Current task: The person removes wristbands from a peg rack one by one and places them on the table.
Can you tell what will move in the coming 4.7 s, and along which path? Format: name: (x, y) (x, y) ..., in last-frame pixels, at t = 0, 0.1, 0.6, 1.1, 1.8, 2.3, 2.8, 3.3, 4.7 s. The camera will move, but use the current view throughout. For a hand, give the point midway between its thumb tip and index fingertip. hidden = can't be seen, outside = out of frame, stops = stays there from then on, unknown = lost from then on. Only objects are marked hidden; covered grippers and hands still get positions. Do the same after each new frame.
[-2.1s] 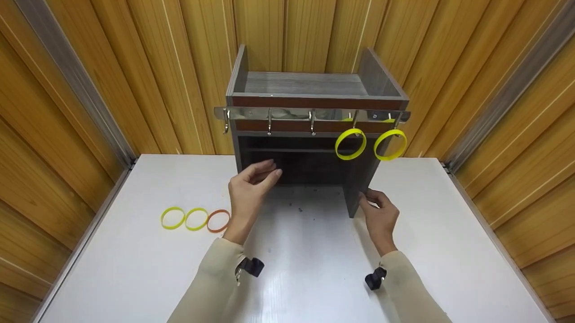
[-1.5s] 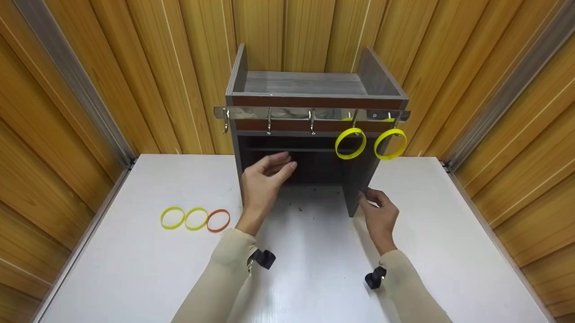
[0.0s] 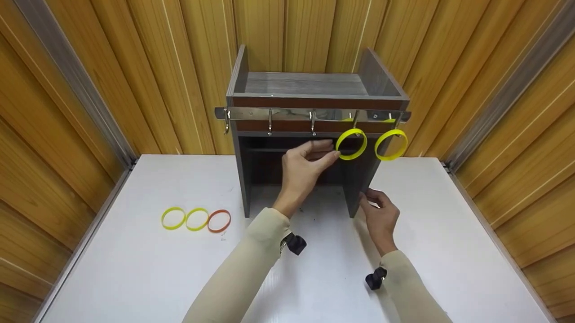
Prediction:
yellow wristband: (351, 144) (351, 144) (351, 144) (354, 142) (354, 149) (344, 160) (322, 175) (297, 188) (243, 210)
left hand: (341, 151) (343, 151) (345, 150) (347, 146) (346, 154) (335, 166) (315, 181) (290, 194) (236, 216)

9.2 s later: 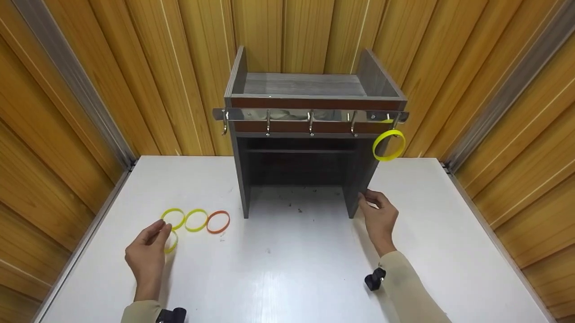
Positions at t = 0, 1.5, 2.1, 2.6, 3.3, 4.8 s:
left hand: (171, 226) (205, 202) (252, 184) (275, 178) (300, 170) (345, 155)

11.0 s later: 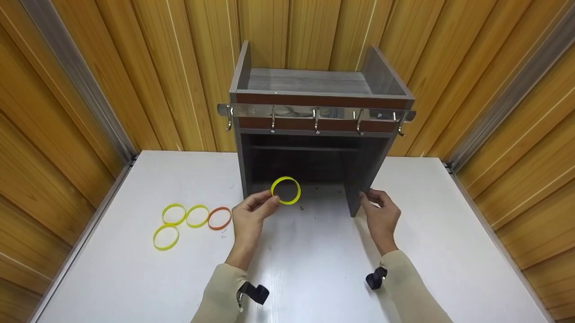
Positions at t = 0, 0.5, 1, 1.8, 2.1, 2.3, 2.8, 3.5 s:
yellow wristband: (286, 190) (268, 199) (250, 205) (221, 215) (211, 218) (206, 221) (194, 231) (191, 239)
left hand: (281, 200) (263, 208) (244, 214) (217, 224) (206, 226) (200, 229) (186, 237) (183, 246)

